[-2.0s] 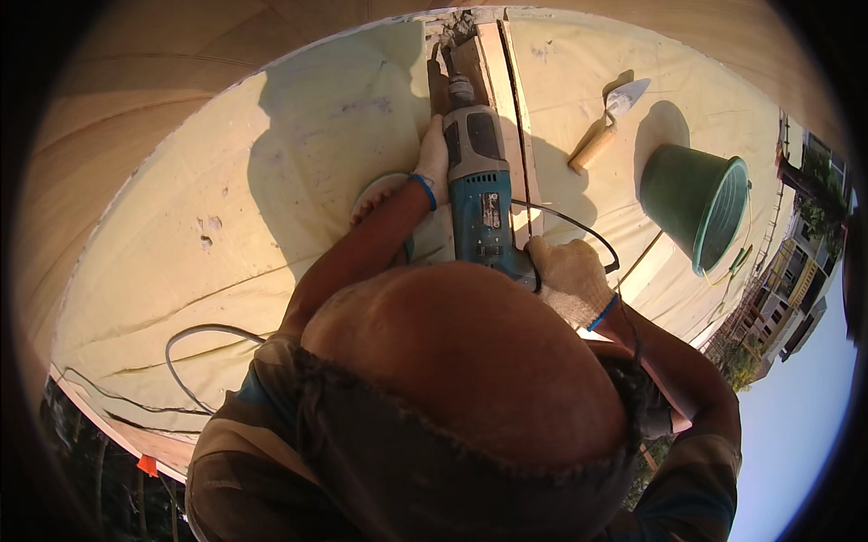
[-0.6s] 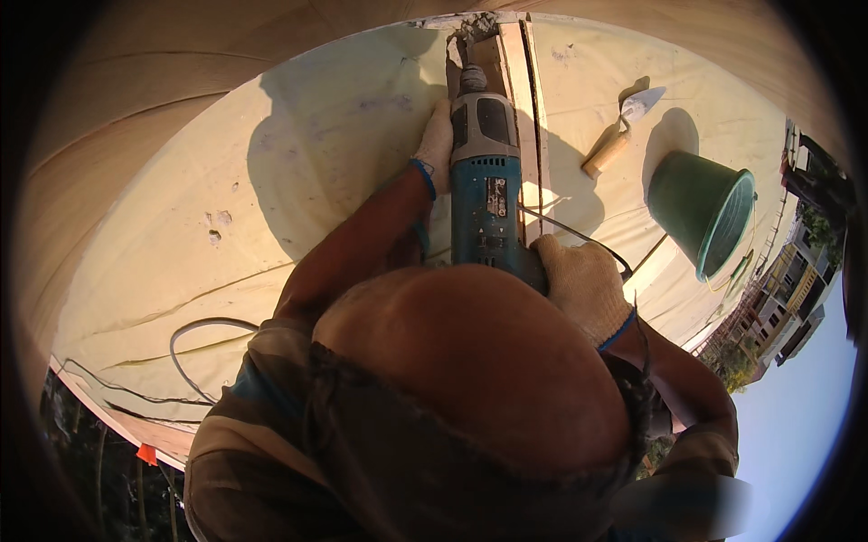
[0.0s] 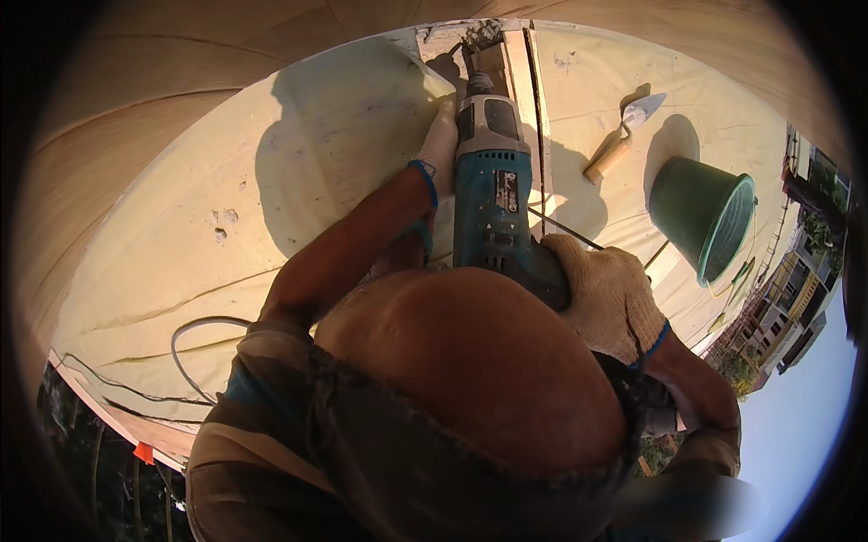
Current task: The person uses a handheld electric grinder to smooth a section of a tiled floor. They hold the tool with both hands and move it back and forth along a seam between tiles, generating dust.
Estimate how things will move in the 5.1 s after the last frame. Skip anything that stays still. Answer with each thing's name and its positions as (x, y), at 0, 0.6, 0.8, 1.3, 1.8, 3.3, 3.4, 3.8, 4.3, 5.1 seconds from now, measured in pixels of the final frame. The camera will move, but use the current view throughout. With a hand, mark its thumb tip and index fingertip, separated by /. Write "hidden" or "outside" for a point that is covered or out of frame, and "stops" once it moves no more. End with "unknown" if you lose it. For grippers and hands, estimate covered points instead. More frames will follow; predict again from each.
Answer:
teal Makita power drill: (491, 173) (504, 133) (509, 165) (506, 184) (510, 159) (486, 192) (487, 192) (505, 197) (531, 153) (511, 160)
left hand: (456, 97)/(499, 114) (467, 62)/(511, 73) (464, 80)/(510, 92) (463, 97)/(514, 116) (442, 64)/(508, 82) (457, 82)/(518, 114) (456, 76)/(518, 110) (457, 70)/(521, 104) (455, 38)/(535, 65) (442, 70)/(516, 85)
right hand: (540, 310)/(553, 250) (561, 242)/(569, 198) (559, 306)/(572, 234) (543, 320)/(565, 280) (572, 282)/(578, 212) (512, 337)/(533, 291) (508, 332)/(528, 287) (531, 362)/(553, 285) (597, 300)/(605, 237) (587, 298)/(594, 224)

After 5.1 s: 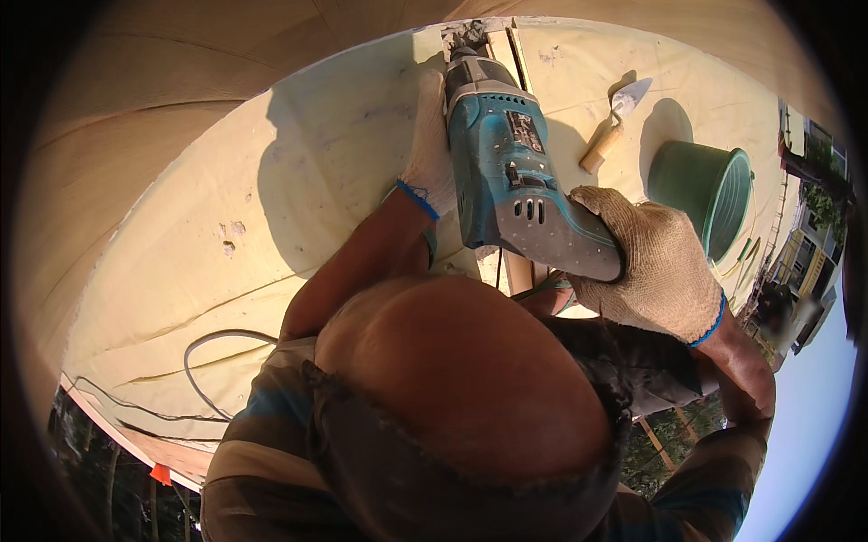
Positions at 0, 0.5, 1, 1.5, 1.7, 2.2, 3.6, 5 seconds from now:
teal Makita power drill: (499, 149) (563, 169) (571, 188) (562, 159) (539, 170) (533, 191) (531, 217) (540, 243)
left hand: (427, 73)/(497, 80) (483, 89)/(472, 67) (474, 135)/(459, 132) (477, 77)/(470, 62) (454, 91)/(439, 74) (405, 119)/(378, 102) (420, 114)/(417, 66) (459, 195)/(447, 193)
right hand: (588, 274)/(586, 201) (614, 267)/(602, 227) (625, 300)/(612, 250) (597, 257)/(584, 232) (582, 253)/(572, 223) (578, 253)/(562, 224) (565, 284)/(556, 248) (571, 333)/(565, 271)

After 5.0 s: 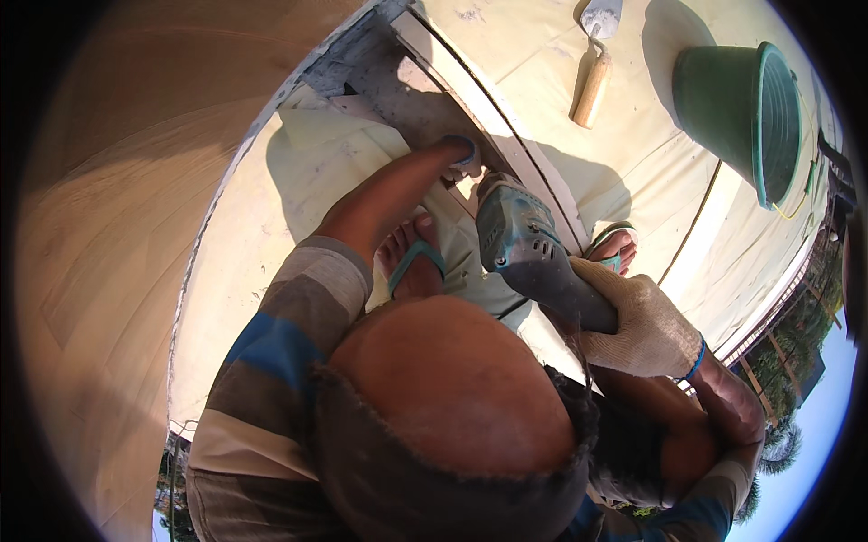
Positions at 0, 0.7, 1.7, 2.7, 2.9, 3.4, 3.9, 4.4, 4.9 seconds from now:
teal Makita power drill: (526, 244) (525, 228) (526, 226) (517, 220) (519, 223) (523, 222) (528, 191) (520, 156) (463, 109)
pale rectangular tile piece: (468, 190) (436, 133) (428, 125) (324, 165) (318, 174) (311, 190) stops
left hand: (478, 175)/(467, 176) (421, 112)/(404, 109) (422, 114)/(407, 105) (395, 138)/(377, 78) (387, 157)/(382, 109) (429, 160)/(431, 155) (464, 149)/(494, 142) (451, 122)/(473, 114) (441, 108)/(431, 84)
right hand: (572, 348)/(568, 267) (579, 330)/(577, 255) (590, 315)/(577, 259) (577, 309)/(559, 246) (575, 313)/(565, 248) (571, 312)/(563, 254) (605, 340)/(586, 288) (579, 274)/(578, 250) (537, 214)/(530, 162)

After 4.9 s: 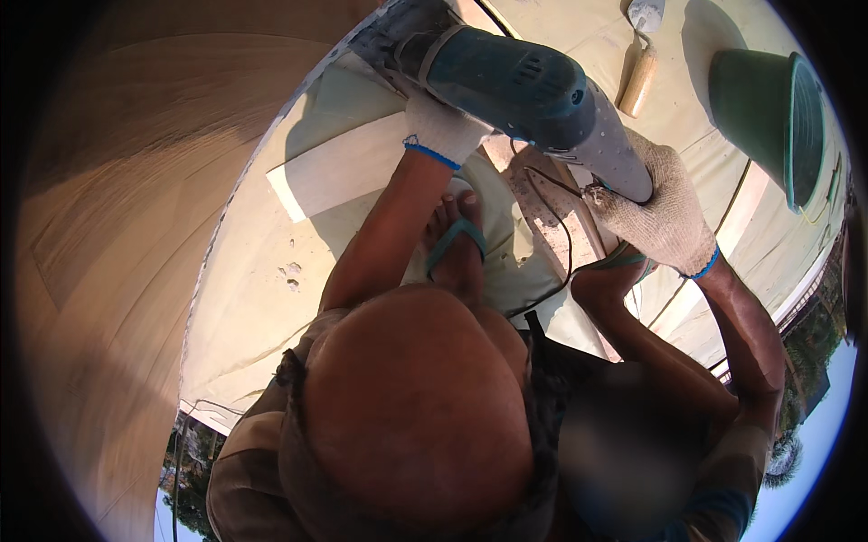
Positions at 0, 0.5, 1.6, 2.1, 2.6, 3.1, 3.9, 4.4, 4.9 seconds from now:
teal Makita power drill: (522, 92) (611, 103) (597, 143) (575, 144) (566, 110) (637, 82) (613, 49) (564, 30) (554, 40)
left hand: (495, 90)/(483, 66) (488, 66)/(525, 51) (500, 92)/(530, 87) (478, 93)/(516, 86) (466, 65)/(505, 52) (496, 70)/(534, 60) (469, 42)/(496, 28) (460, 29)/(483, 13) (459, 46)/(497, 37)
right hand: (598, 201)/(590, 150) (677, 233)/(669, 194) (676, 255)/(663, 197) (662, 243)/(649, 188) (656, 202)/(638, 156) (730, 200)/(725, 164) (732, 141)/(722, 109) (698, 140)/(685, 112) (640, 135)/(616, 143)

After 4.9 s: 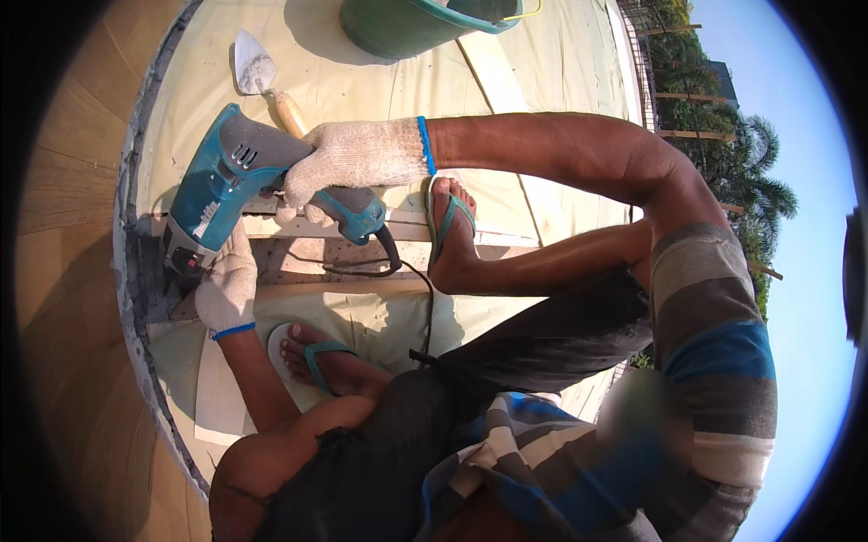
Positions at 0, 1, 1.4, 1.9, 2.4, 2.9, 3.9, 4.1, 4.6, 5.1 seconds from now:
teal Makita power drill: (217, 187) (234, 146) (224, 174) (200, 210) (229, 175) (211, 201) (240, 178) (238, 166) (207, 200) (185, 231)
left hand: (195, 243)/(206, 210) (207, 228)/(205, 222) (185, 242)/(181, 235) (165, 261)/(163, 243) (189, 246)/(182, 227) (176, 260)/(172, 241) (199, 244)/(194, 229) (195, 237)/(188, 224) (185, 239)/(184, 241) (159, 250)/(161, 224)
right hand: (284, 203)/(296, 215) (297, 92)/(304, 83) (291, 106)/(300, 78) (297, 169)/(297, 104) (307, 164)/(319, 131) (296, 170)/(301, 103) (316, 177)/(316, 128) (322, 139)/(321, 104) (254, 160)/(243, 130) (195, 234)/(171, 188)

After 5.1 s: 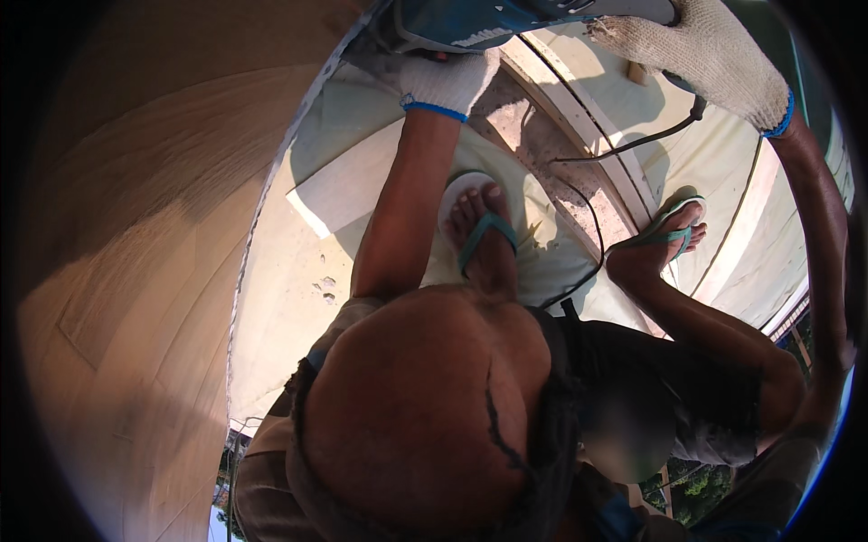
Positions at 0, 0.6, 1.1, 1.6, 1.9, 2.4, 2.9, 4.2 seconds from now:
teal Makita power drill: (495, 16) (571, 40) (531, 33) (476, 27) (508, 37) (574, 53) (494, 45) (606, 127)
left hand: (414, 12)/outside (457, 51)/(470, 33) (435, 38)/(441, 31) (411, 35)/(428, 12) (425, 46)/(438, 25) (449, 48)/(460, 48) (416, 49)/(423, 37) (504, 93)/(537, 81)
right hand: (605, 38)/outside (661, 120)/(657, 99) (626, 101)/(634, 49) (564, 97)/(562, 35) (580, 112)/(580, 59) (661, 145)/(662, 78) (585, 108)/(579, 53) (691, 212)/(687, 160)

